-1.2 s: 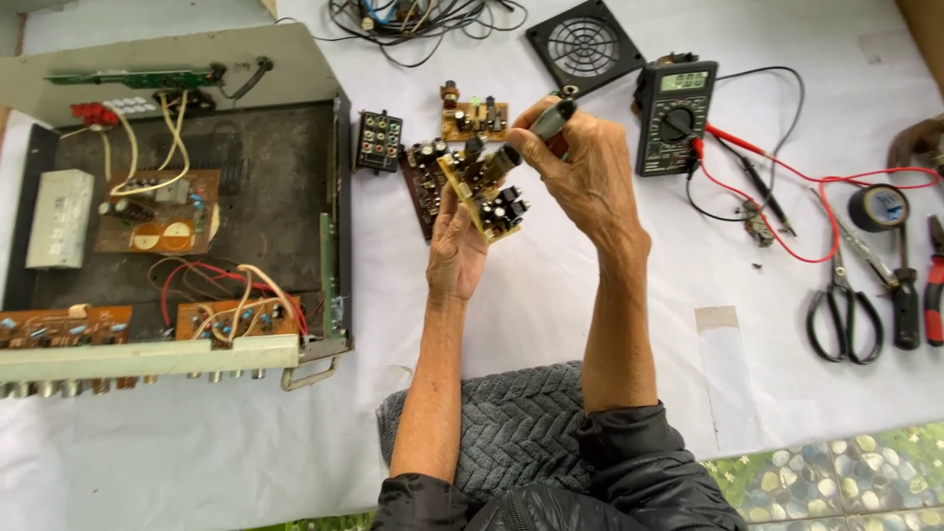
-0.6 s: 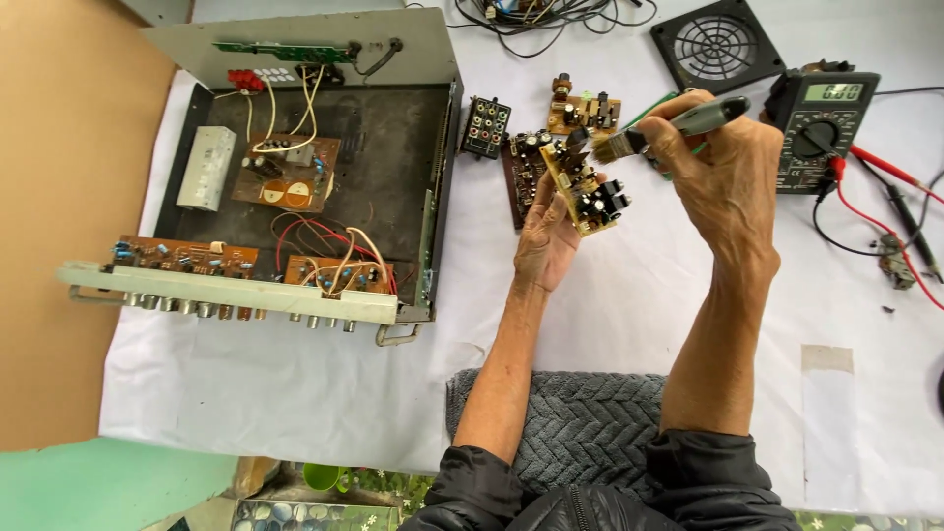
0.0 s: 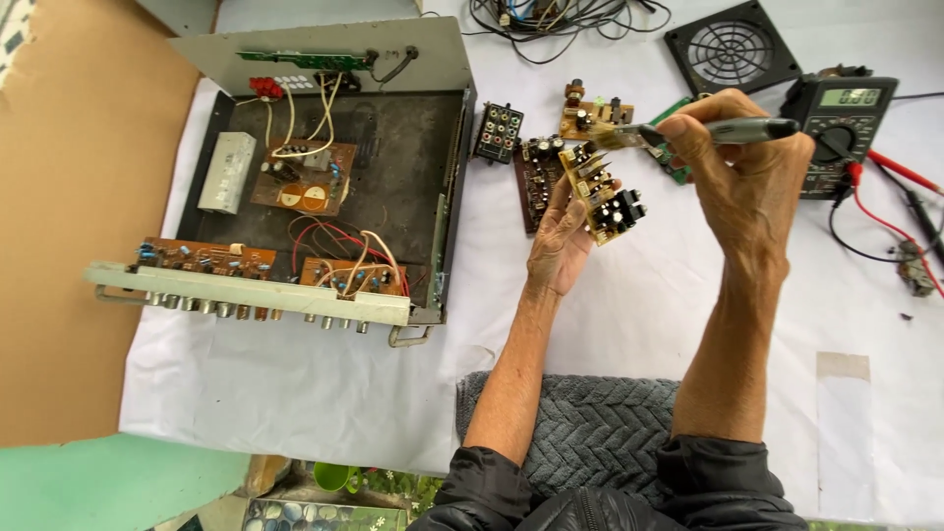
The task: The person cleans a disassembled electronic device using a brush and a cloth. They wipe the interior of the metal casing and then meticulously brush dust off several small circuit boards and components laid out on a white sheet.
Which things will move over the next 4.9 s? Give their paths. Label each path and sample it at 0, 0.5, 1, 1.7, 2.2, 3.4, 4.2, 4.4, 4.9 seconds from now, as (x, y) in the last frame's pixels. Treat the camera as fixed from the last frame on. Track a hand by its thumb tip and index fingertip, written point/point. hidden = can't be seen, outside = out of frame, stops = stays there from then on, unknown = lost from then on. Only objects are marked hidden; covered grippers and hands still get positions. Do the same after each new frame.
long yellow circuit board with black jacks: (600, 192) (612, 200) (605, 198) (595, 193) (589, 191) (616, 207) (602, 197) (594, 194) (589, 194)
paintbrush with gray-green handle: (690, 133) (672, 140) (648, 151) (732, 134) (683, 134) (703, 145) (700, 130) (723, 128) (724, 125)
left hand: (581, 203)/(575, 162) (592, 209)/(589, 167) (584, 202)/(584, 164) (574, 203)/(580, 167) (567, 203)/(578, 169) (599, 221)/(602, 178) (581, 208)/(583, 169) (574, 206)/(575, 166) (568, 206)/(572, 171)
right hand: (668, 109)/(669, 130) (657, 114)/(651, 136) (631, 132)/(638, 149) (729, 92)/(702, 135) (683, 100)/(663, 141) (686, 110)/(675, 150) (703, 97)/(678, 128) (727, 93)/(707, 117) (731, 87)/(700, 121)

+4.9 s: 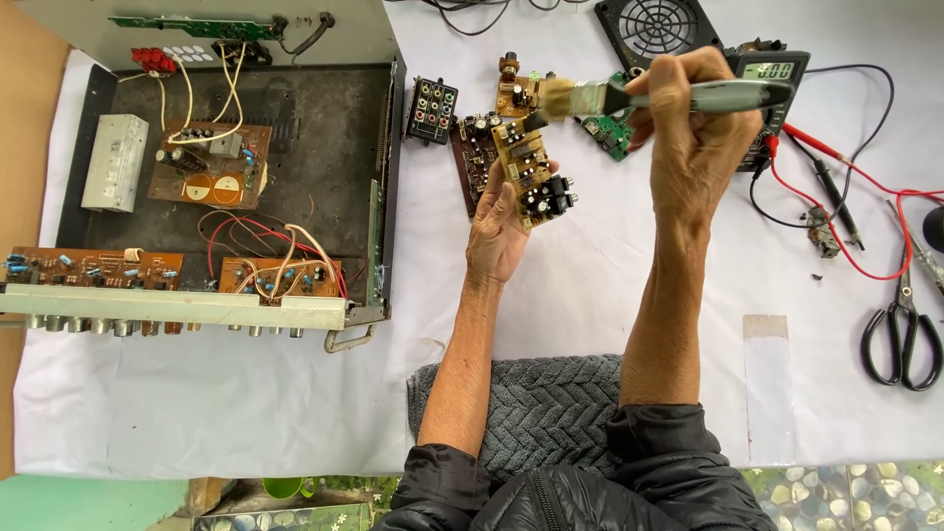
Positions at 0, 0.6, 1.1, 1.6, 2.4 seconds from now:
paintbrush with gray-green handle: (659, 97) (637, 95) (626, 106) (589, 134) (565, 166)
left hand: (509, 186)/(511, 149) (494, 185)/(511, 150) (495, 184)/(497, 150) (501, 183)/(500, 146) (486, 182)/(492, 149)
right hand: (665, 57)/(635, 93) (651, 60)/(626, 86) (619, 75)/(601, 102) (575, 98)/(564, 132) (536, 170)/(551, 176)

